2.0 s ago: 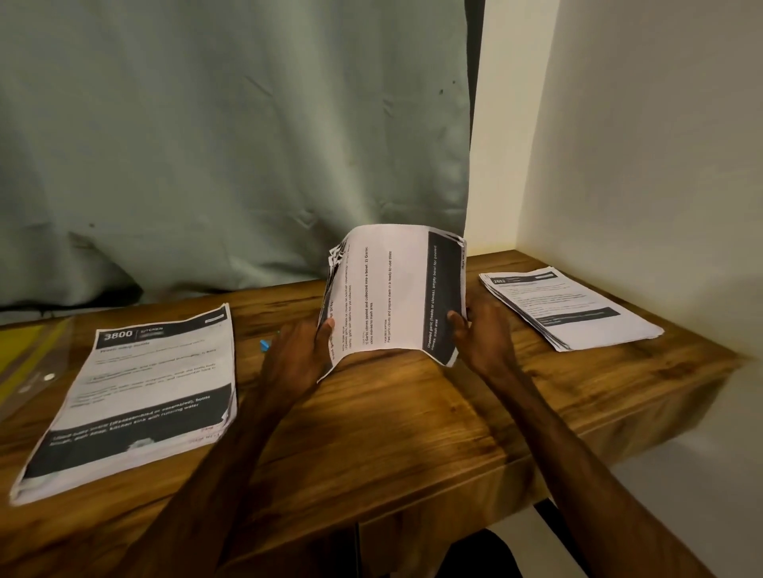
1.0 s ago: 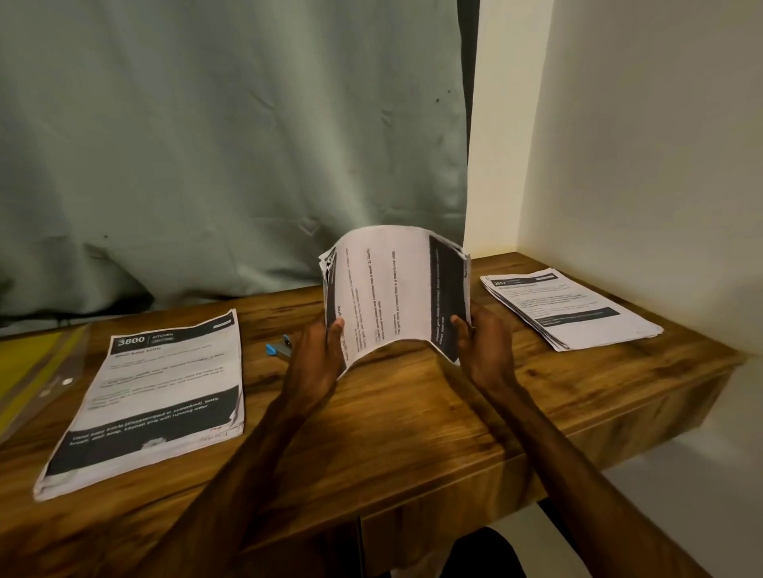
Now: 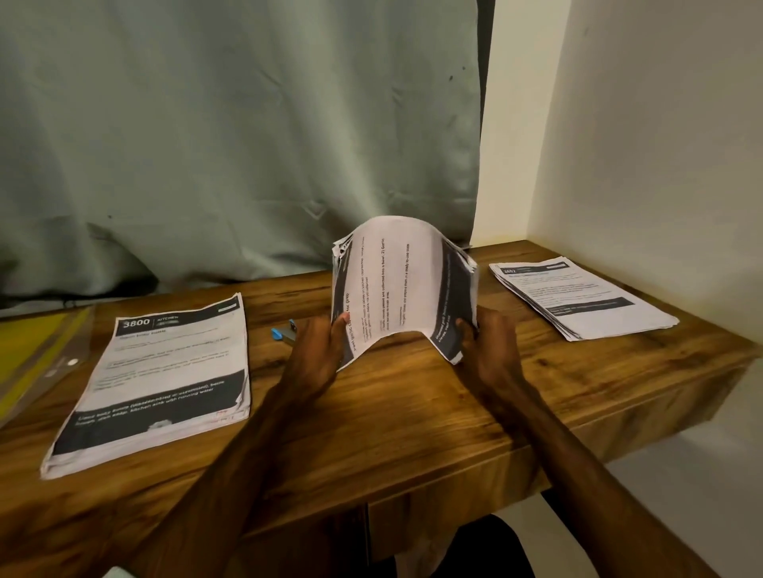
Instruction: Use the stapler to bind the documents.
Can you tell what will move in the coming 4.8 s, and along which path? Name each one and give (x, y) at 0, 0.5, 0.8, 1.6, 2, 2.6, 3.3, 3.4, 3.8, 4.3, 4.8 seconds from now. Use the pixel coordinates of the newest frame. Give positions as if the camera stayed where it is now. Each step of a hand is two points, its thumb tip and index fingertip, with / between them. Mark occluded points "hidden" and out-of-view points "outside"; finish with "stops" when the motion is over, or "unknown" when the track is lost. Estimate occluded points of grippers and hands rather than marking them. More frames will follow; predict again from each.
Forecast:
paper stack headed 1670: (403, 279) (404, 268) (402, 276) (365, 333) (382, 277) (395, 259) (395, 264) (394, 265) (388, 278) (380, 357) (381, 393)
left hand: (347, 309)/(347, 319) (337, 300)/(340, 301) (331, 297)/(336, 299) (312, 281)/(308, 280) (321, 246)/(325, 241) (349, 258)/(363, 260) (354, 275)/(361, 279) (352, 276)/(360, 279) (343, 277)/(352, 278) (316, 313)/(312, 304) (369, 294)/(369, 284)
right hand: (459, 314)/(462, 309) (465, 302)/(476, 293) (462, 311)/(467, 297) (427, 327)/(416, 316) (420, 288)/(415, 280) (431, 281)/(433, 268) (431, 295)/(435, 284) (432, 295)/(435, 283) (441, 261)/(437, 255) (416, 285)/(412, 286) (379, 315)/(372, 317)

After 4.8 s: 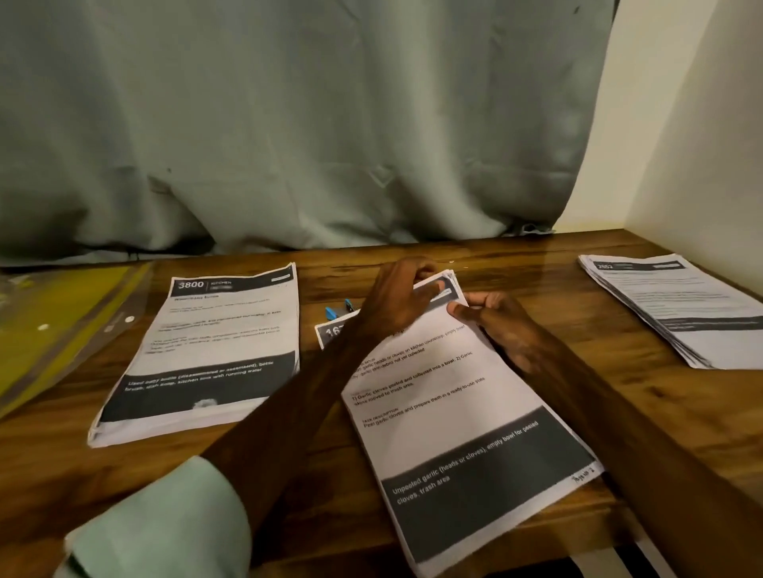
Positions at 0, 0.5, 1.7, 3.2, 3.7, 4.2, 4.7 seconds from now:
right hand: (450, 306)/(441, 307) (453, 282)/(450, 283) (455, 277)/(449, 274) (456, 277)/(450, 264) (460, 273)/(453, 278) (468, 266)/(464, 272) (474, 281)/(478, 277)

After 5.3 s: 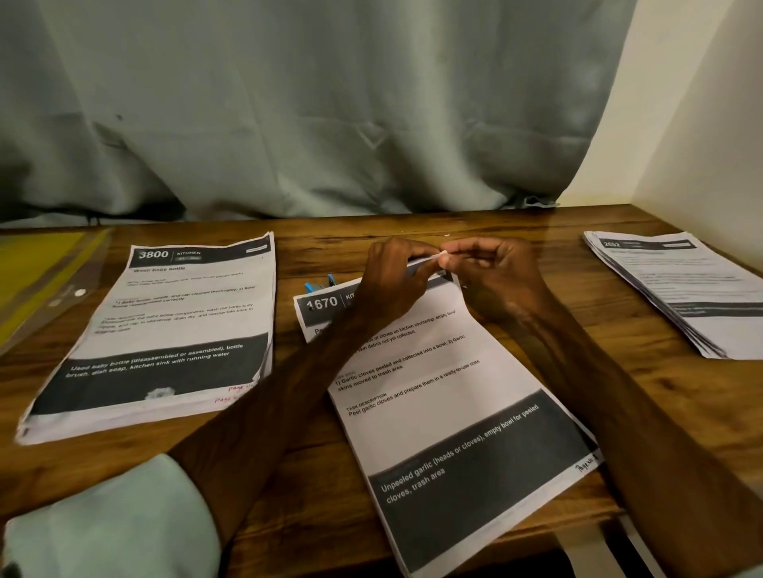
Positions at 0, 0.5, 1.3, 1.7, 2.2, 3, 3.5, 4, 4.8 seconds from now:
paper stack headed 1670: (433, 383) (435, 385) (434, 384) (435, 383) (434, 383) (429, 382) (428, 383) (432, 373) (524, 246)
left hand: (442, 260)/(437, 254) (442, 260)/(437, 254) (435, 247)/(434, 246) (441, 248)/(441, 244) (442, 247)/(441, 251) (451, 243)/(432, 242) (452, 242)/(435, 249) (421, 261)/(414, 271) (406, 175)/(418, 188)
right hand: (445, 259)/(445, 250) (455, 251)/(448, 253) (458, 255)/(454, 254) (462, 250)/(457, 256) (463, 252)/(454, 256) (442, 267)/(435, 269) (441, 269)/(436, 268) (448, 274)/(447, 266) (647, 234)/(653, 220)

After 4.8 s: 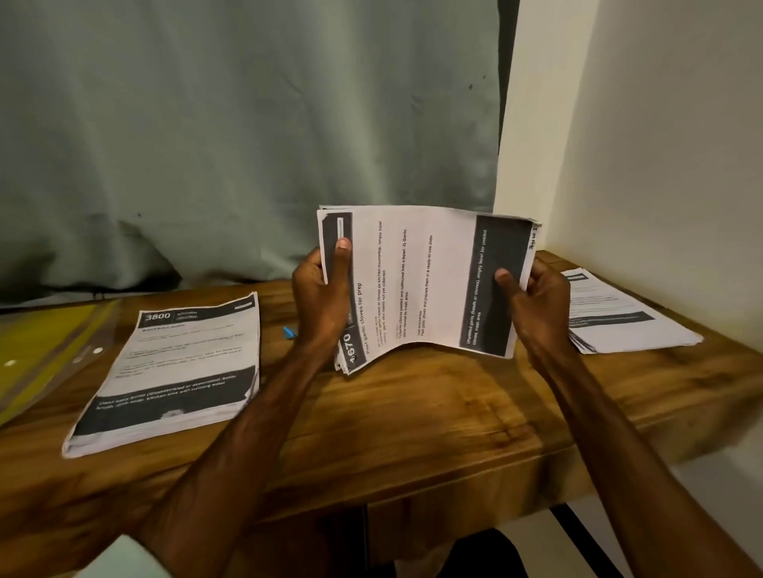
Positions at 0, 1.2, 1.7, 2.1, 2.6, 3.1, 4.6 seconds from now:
paper stack headed 1670: (427, 281) (427, 300) stops
left hand: (343, 243)/(353, 250) (366, 294)/(357, 296) (341, 219)/(355, 239) (336, 222)/(352, 241) (334, 219)/(347, 235) (346, 246)/(340, 230) (331, 231)/(329, 225)
right hand: (502, 267)/(509, 259) (487, 300)/(511, 287) (500, 244)/(510, 248) (525, 230)/(515, 254) (532, 230)/(519, 256) (527, 226)/(512, 250) (517, 257)/(523, 241)

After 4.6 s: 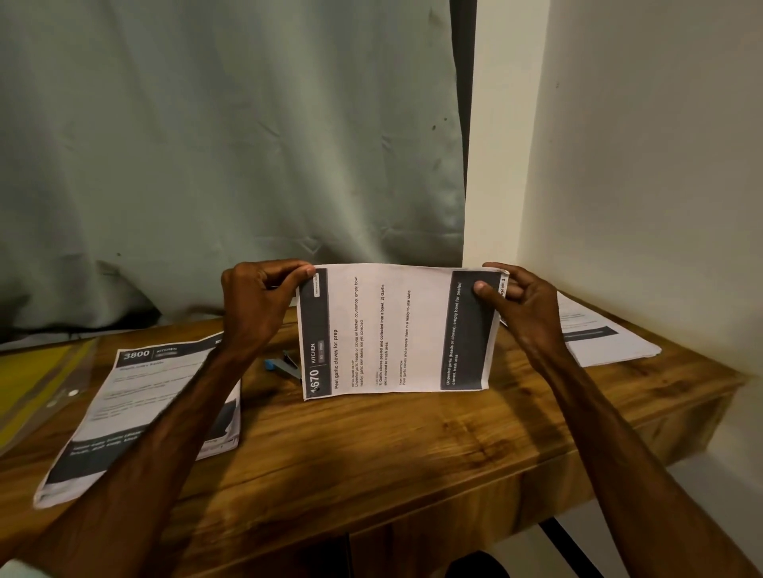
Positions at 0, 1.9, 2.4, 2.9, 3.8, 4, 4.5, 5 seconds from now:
paper stack headed 1670: (401, 330) (291, 371) (263, 381) (322, 397) (413, 425) stops
small blue and metal stapler: (284, 367) hidden hidden (335, 297) (363, 300) (353, 308) (339, 312) (322, 312)
left hand: (306, 266)/(304, 260) (215, 301)/(219, 302) (183, 313)/(188, 311) (271, 317)/(276, 317) (366, 345)/(368, 345) (367, 341)/(368, 341) (367, 336)/(367, 339) (365, 334)/(366, 336)
right hand: (481, 283)/(487, 268) (405, 320)/(394, 342) unknown

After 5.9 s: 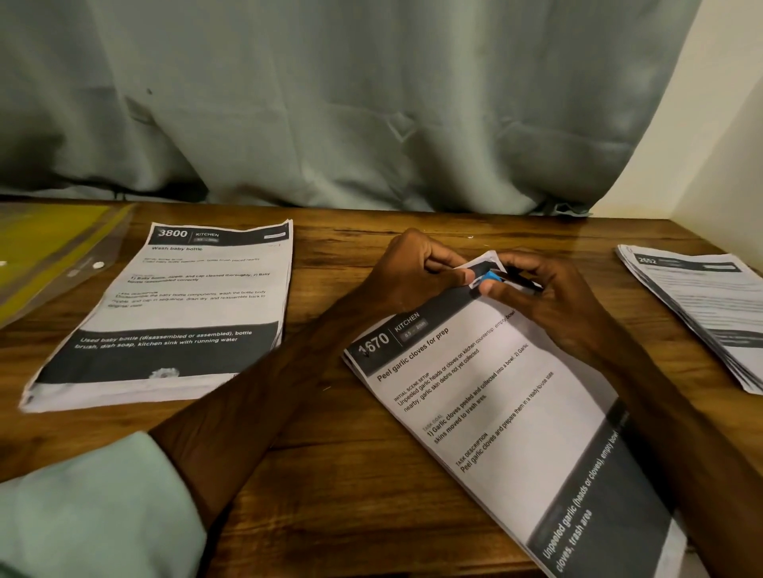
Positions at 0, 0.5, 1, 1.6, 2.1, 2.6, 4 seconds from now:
small blue and metal stapler: (507, 280) (505, 276) (504, 275) (505, 278) (505, 277) (499, 277) (544, 283)
left hand: (467, 273)/(466, 276) (469, 273)/(469, 275) (467, 274)/(467, 273) (496, 285)/(495, 264) (491, 283)/(494, 263) (474, 309)/(467, 261) (477, 268)/(469, 262)
right hand: (485, 286)/(473, 267) (486, 286)/(473, 267) (482, 284)/(471, 264) (485, 278)/(477, 264) (484, 280)/(475, 260) (483, 292)/(477, 259) (520, 287)/(525, 272)

